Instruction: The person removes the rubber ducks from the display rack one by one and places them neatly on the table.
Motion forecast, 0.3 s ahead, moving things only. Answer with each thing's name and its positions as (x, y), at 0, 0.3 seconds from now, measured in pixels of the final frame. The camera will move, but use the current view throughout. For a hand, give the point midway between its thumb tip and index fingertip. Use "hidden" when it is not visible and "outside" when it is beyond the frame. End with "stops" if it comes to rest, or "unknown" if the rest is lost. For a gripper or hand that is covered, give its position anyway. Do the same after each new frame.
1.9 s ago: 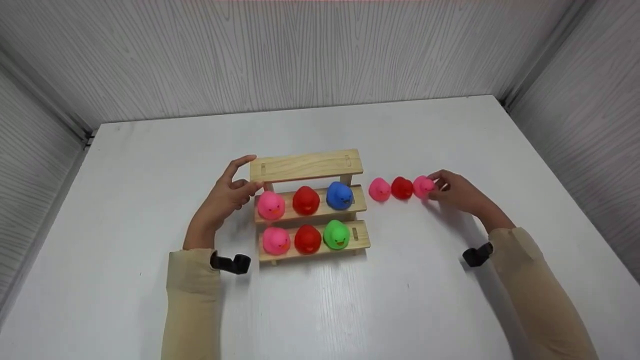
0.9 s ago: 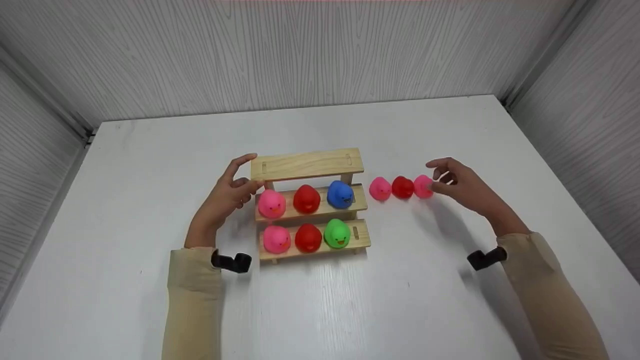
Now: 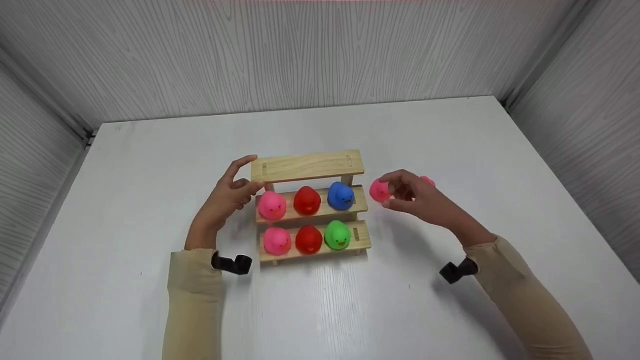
right hand: (377, 189) (361, 193)

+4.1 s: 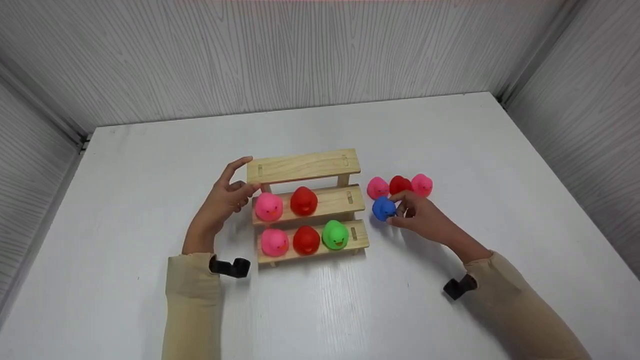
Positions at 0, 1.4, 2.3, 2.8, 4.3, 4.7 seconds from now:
right hand: (383, 208) (384, 208) (390, 195) (374, 191) (312, 197) (309, 198)

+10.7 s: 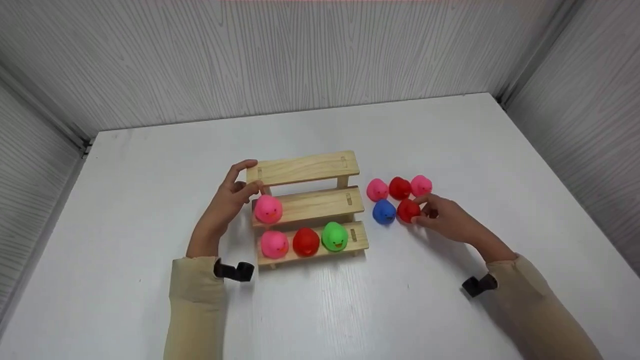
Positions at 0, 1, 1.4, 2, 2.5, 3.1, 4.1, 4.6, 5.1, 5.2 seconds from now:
right hand: (409, 209) (408, 207) (410, 202) (399, 194) (373, 193) (329, 202) (272, 204) stops

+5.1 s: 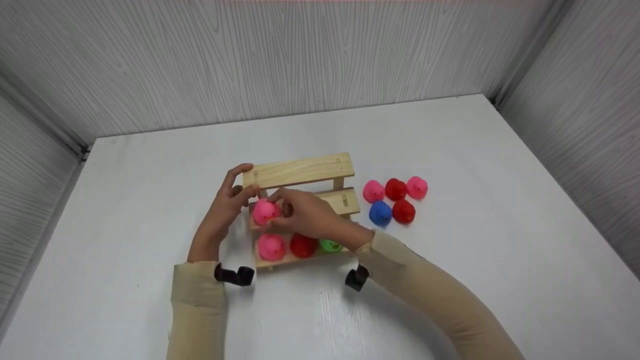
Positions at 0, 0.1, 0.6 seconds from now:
pink rubber duck: (266, 212) (267, 212) (297, 203)
right hand: (264, 211) (266, 211) (298, 200)

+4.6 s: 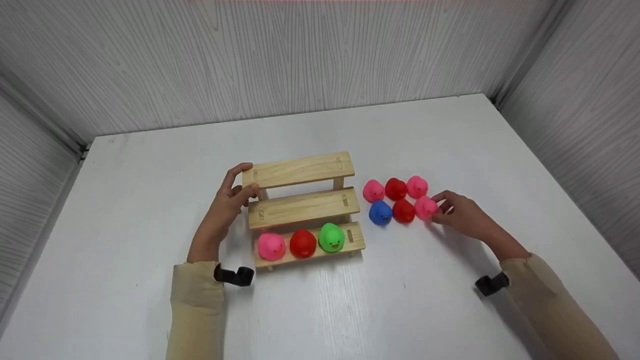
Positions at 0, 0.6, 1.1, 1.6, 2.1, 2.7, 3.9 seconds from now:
right hand: (426, 206) (427, 198) (411, 200) (387, 213) (356, 222) (333, 233) (334, 236)

